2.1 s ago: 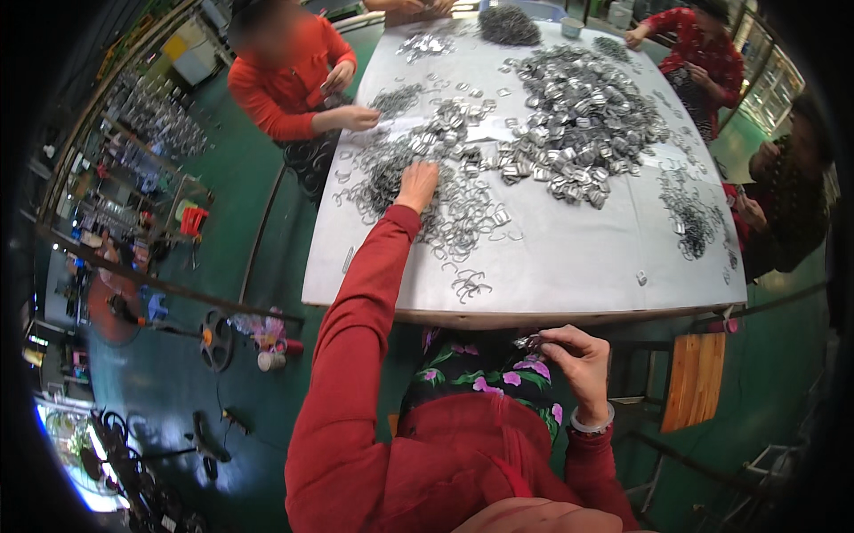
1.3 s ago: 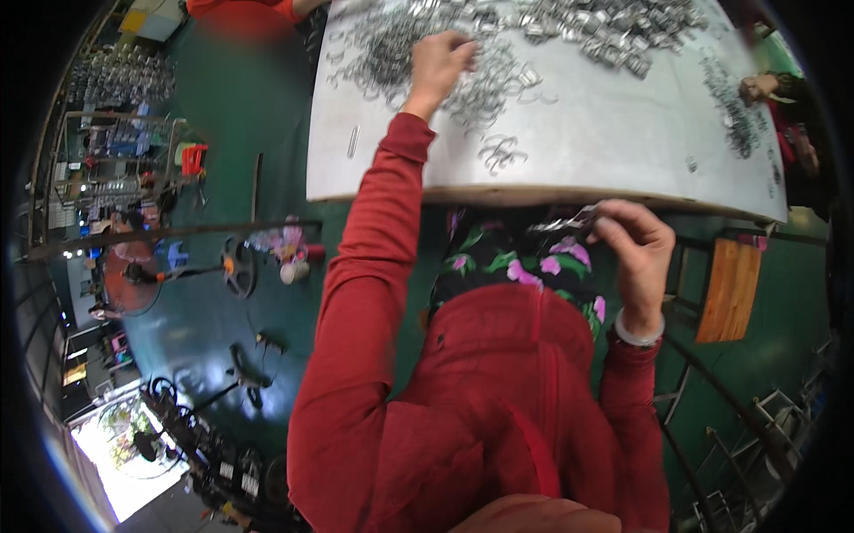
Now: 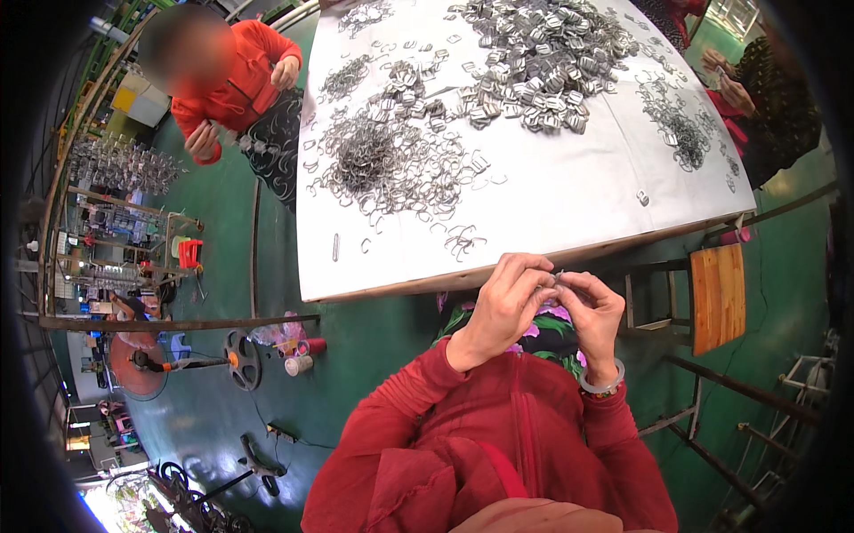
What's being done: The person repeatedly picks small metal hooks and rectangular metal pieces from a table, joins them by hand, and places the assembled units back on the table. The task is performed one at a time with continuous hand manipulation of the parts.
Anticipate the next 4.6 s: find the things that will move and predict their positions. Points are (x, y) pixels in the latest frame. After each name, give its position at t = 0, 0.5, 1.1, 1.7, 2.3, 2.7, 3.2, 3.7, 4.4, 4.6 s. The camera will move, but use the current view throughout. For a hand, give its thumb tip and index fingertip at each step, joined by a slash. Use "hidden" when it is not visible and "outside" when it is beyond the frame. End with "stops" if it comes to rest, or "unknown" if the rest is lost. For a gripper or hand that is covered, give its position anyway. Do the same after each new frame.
chain of linked metal plates and hooks: (554, 278) (555, 275) (552, 278) (560, 264) (533, 276) (532, 290) (536, 306) (543, 297) (556, 299) (571, 287)
rectangular metal plate: hidden hidden (582, 172) (566, 253) hidden hidden hidden hidden hidden hidden
small wire hook: hidden hidden hidden hidden hidden hidden (405, 153) (483, 187) (566, 270) hidden
left hand: (548, 291)/(546, 283) (551, 280)/(549, 275) (553, 284)/(556, 277) (551, 276)/(549, 268) (427, 156)/(425, 154) (424, 150)/(424, 149) (404, 155)/(400, 152) (480, 188)/(481, 189) (559, 283)/(563, 275) (560, 282)/(565, 274)
right hand: (562, 288)/(560, 278) (608, 164)/(600, 158) (583, 164)/(581, 152) (572, 261)/(572, 243) (545, 286)/(547, 271) (548, 296)/(547, 283) (559, 300)/(560, 284) (561, 296)/(560, 281) (577, 291)/(577, 274) (634, 226)/(624, 215)

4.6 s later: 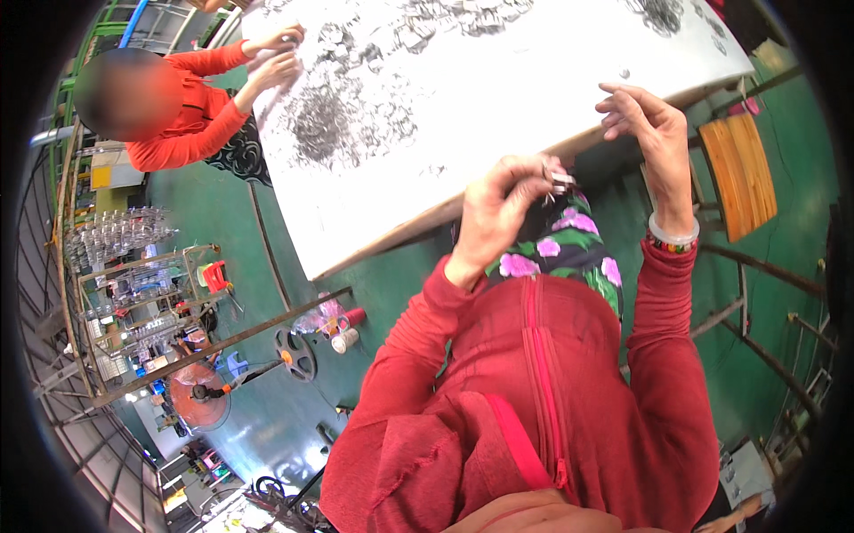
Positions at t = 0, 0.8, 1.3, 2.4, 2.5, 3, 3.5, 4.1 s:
chain of linked metal plates and hooks: (556, 184) (546, 186) (547, 158) (535, 181) (536, 181) (558, 181) (688, 216) hidden
rectangular metal plate: (519, 41) (517, 31) (536, 149) hidden hidden hidden hidden hidden
small wire hook: hidden hidden hidden (360, 87) (374, 87) (567, 132) hidden hidden
left hand: (541, 182)/(544, 171) (542, 191)/(543, 182) (544, 176)/(540, 168) (360, 91)/(360, 88) (371, 93)/(373, 90) (558, 149)/(556, 140) (821, 200)/(813, 176) (599, 154)/(598, 151)
right hand: (615, 98)/(600, 89) (528, 38)/(518, 30) (561, 155)/(546, 129) (555, 164)/(545, 144) (556, 162)/(545, 142) (584, 150)/(578, 128) (801, 187)/(803, 156) unknown

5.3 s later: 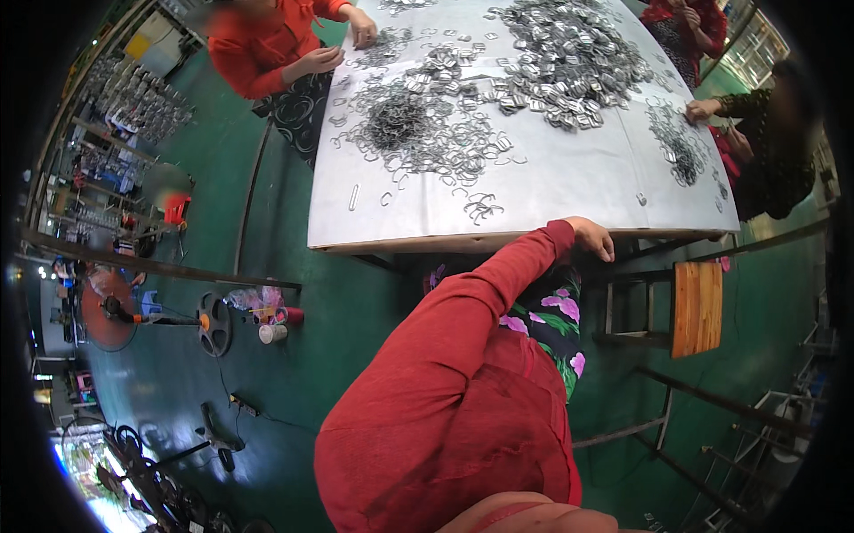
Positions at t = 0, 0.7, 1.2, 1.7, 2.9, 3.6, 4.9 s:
rectangular metal plate: (503, 143) (503, 143) (503, 143) (503, 143) (507, 139) (558, 172) (580, 221)
small wire hook: hidden hidden hidden hidden (466, 146) (547, 170) (574, 229)
tangled clump of wire hooks: (395, 120) (395, 120) (421, 109) (437, 136) hidden hidden hidden
left hand: (607, 264)/(612, 262) (423, 131)/(400, 101) (424, 109)/(413, 94) (442, 127)/(448, 118) (462, 139)/(462, 144) (550, 177)/(548, 174) (573, 239)/(565, 233)

